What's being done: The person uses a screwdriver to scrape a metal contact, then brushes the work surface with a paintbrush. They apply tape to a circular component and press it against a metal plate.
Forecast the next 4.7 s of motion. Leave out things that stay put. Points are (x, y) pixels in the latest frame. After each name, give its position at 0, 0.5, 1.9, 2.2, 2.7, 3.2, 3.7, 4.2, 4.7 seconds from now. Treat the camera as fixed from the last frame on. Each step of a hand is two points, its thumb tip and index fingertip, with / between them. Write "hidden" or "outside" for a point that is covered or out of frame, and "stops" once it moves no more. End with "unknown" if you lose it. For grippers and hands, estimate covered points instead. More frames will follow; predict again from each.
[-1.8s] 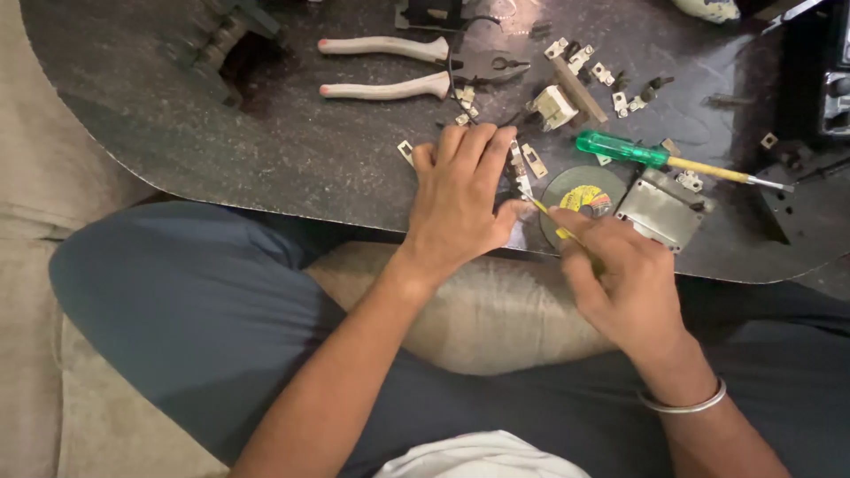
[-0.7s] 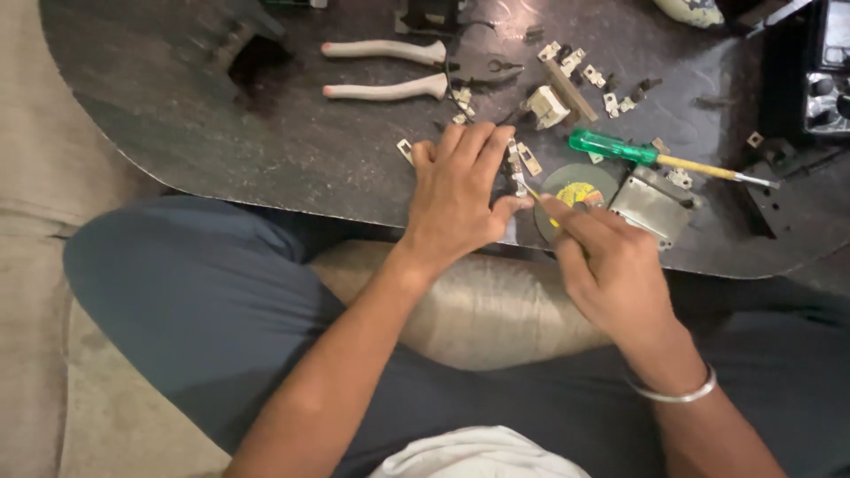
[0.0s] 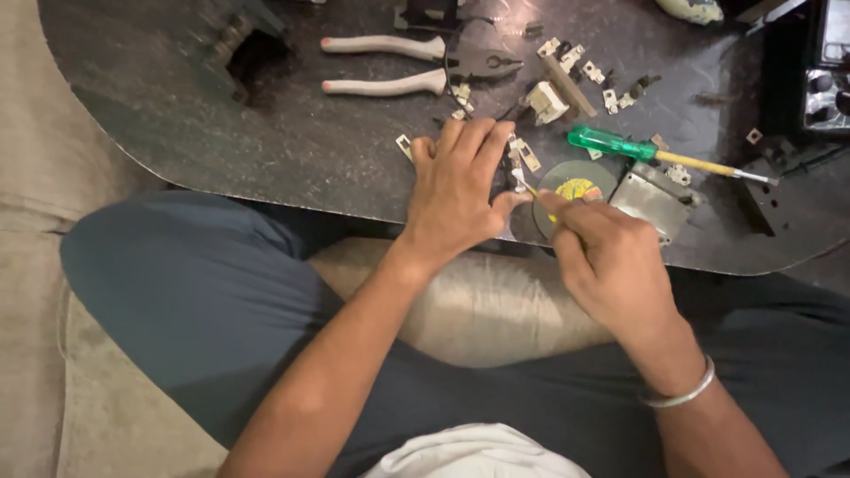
yellow-handled screwdriver: (555, 219) (557, 216) (547, 218) (542, 221) (535, 211) (533, 220) (528, 213) (516, 208) (541, 207)
E-shaped metal contact piece: (515, 163) (517, 165) (520, 168) (517, 165) (514, 158) (510, 161) (507, 156) (499, 151) (500, 148)
left hand: (522, 201)/(509, 126) (528, 204)/(511, 126) (521, 205)/(518, 127) (514, 201)/(521, 121) (526, 194)/(514, 109) (519, 194)/(511, 113) (527, 189)/(504, 110) (518, 181)/(488, 104) (526, 183)/(488, 102)
right hand: (567, 228)/(545, 202) (571, 223)/(551, 202) (552, 228)/(539, 189) (545, 238)/(539, 195) (542, 254)/(531, 203) (542, 242)/(531, 197) (537, 240)/(526, 191) (517, 237)/(514, 184) (544, 223)/(536, 182)

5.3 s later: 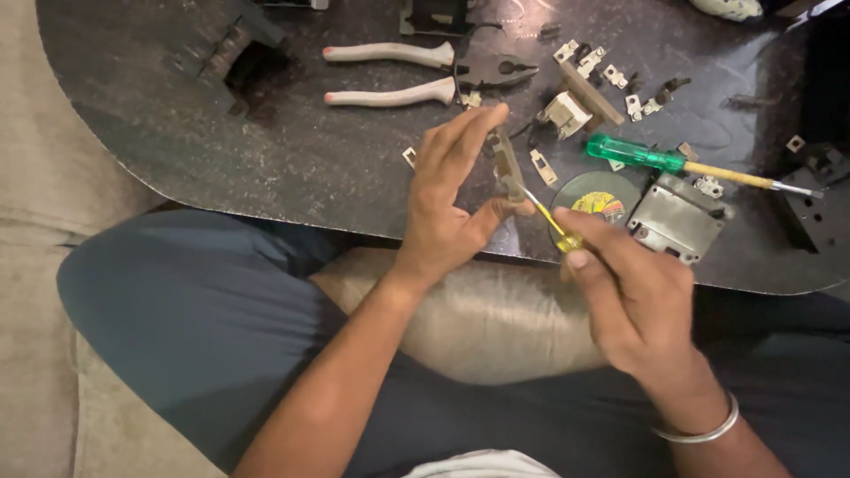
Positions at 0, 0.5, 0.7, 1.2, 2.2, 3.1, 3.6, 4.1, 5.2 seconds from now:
yellow-handled screwdriver: (568, 243) (555, 236) (555, 231) (542, 220) (554, 227) (561, 217) (554, 220) (551, 221) (558, 219)
left hand: (538, 209)/(496, 113) (540, 216)/(509, 122) stops
right hand: (580, 252)/(565, 214) (567, 249)/(549, 207) (568, 240)/(548, 199) (552, 243)/(536, 198) (564, 235)/(550, 198) (570, 229)/(558, 195) (565, 230)/(549, 196) (562, 230)/(548, 194) (566, 233)/(555, 192)

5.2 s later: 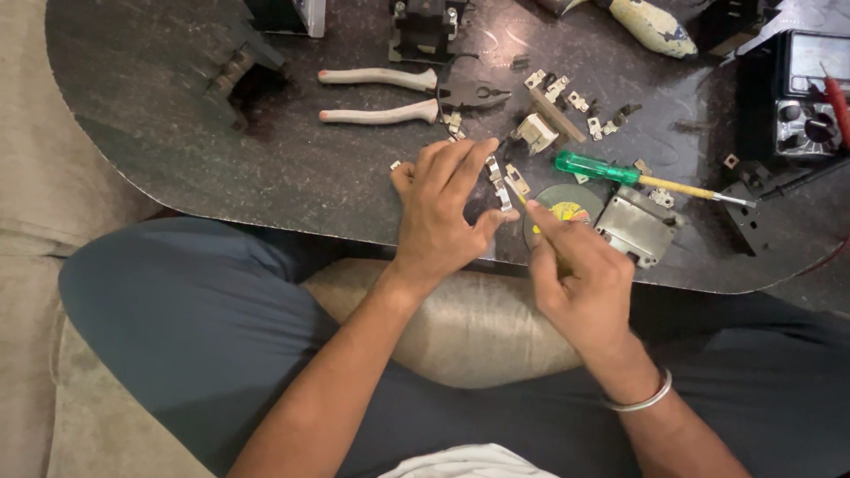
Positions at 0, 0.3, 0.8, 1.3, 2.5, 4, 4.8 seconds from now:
right hand: (544, 240)/(533, 202) (537, 242)/(527, 207) (535, 240)/(524, 205) (535, 248)/(523, 208) (565, 256)/(543, 215) (539, 238)/(528, 205) (540, 235)/(529, 203)

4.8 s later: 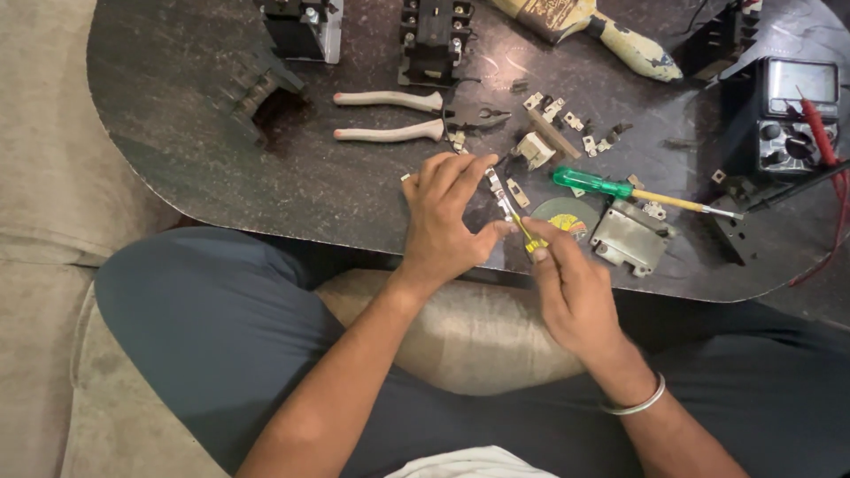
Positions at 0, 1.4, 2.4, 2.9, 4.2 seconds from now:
yellow-handled screwdriver: (534, 244) (535, 245) (527, 249) (528, 249) (572, 230)
right hand: (542, 252)/(531, 222) (542, 251)/(533, 222) (534, 259)/(524, 226) (531, 259)/(521, 226) (563, 224)/(564, 216)

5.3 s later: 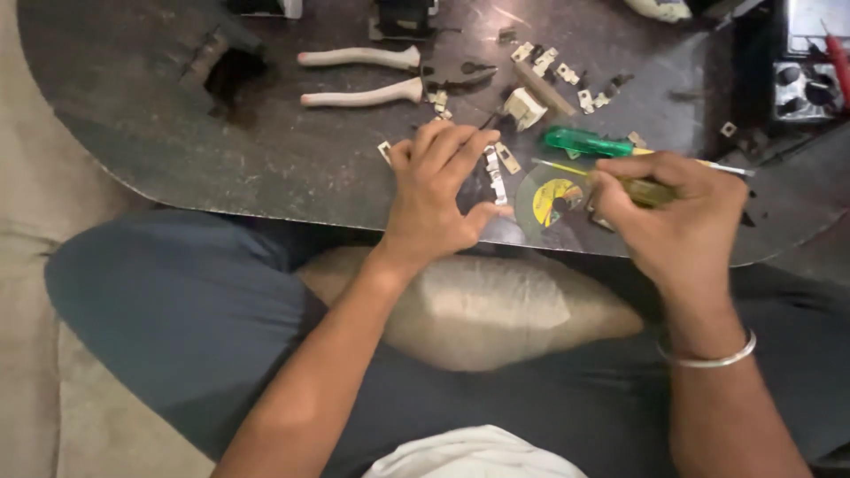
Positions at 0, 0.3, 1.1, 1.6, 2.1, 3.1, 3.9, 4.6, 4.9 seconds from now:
yellow-handled screwdriver: (611, 182) (588, 198) (583, 192) (585, 193) (584, 194) (575, 200) (579, 196) (578, 199) (589, 202)
right hand: (601, 173)/(606, 165) (576, 195)/(578, 179) (570, 189)/(572, 174) (574, 190)/(575, 177) (572, 189)/(575, 175) (563, 197)/(570, 180) (569, 190)/(570, 175) (566, 193)/(569, 185) (576, 198)/(579, 182)

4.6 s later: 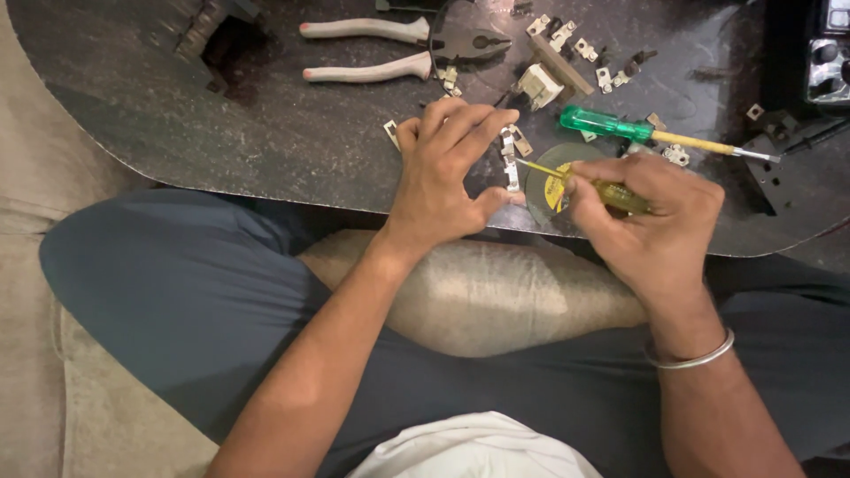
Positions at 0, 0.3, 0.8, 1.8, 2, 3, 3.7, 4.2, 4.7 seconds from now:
yellow-handled screwdriver: (590, 187) (601, 190) (599, 189) (598, 173) (580, 183) (556, 192) (550, 188) (546, 183) (544, 183)
left hand: (526, 205)/(514, 115) (522, 206)/(512, 114) (520, 203)/(512, 114) (516, 196)/(514, 108) (515, 198)/(510, 109) (518, 194)/(505, 109) (510, 186)/(504, 106) stops
right hand: (578, 181)/(581, 172) (588, 186)/(592, 168) (589, 182)/(590, 172) (592, 171)/(594, 149) (577, 181)/(574, 157) (555, 192)/(553, 173) (547, 190)/(547, 171) stops

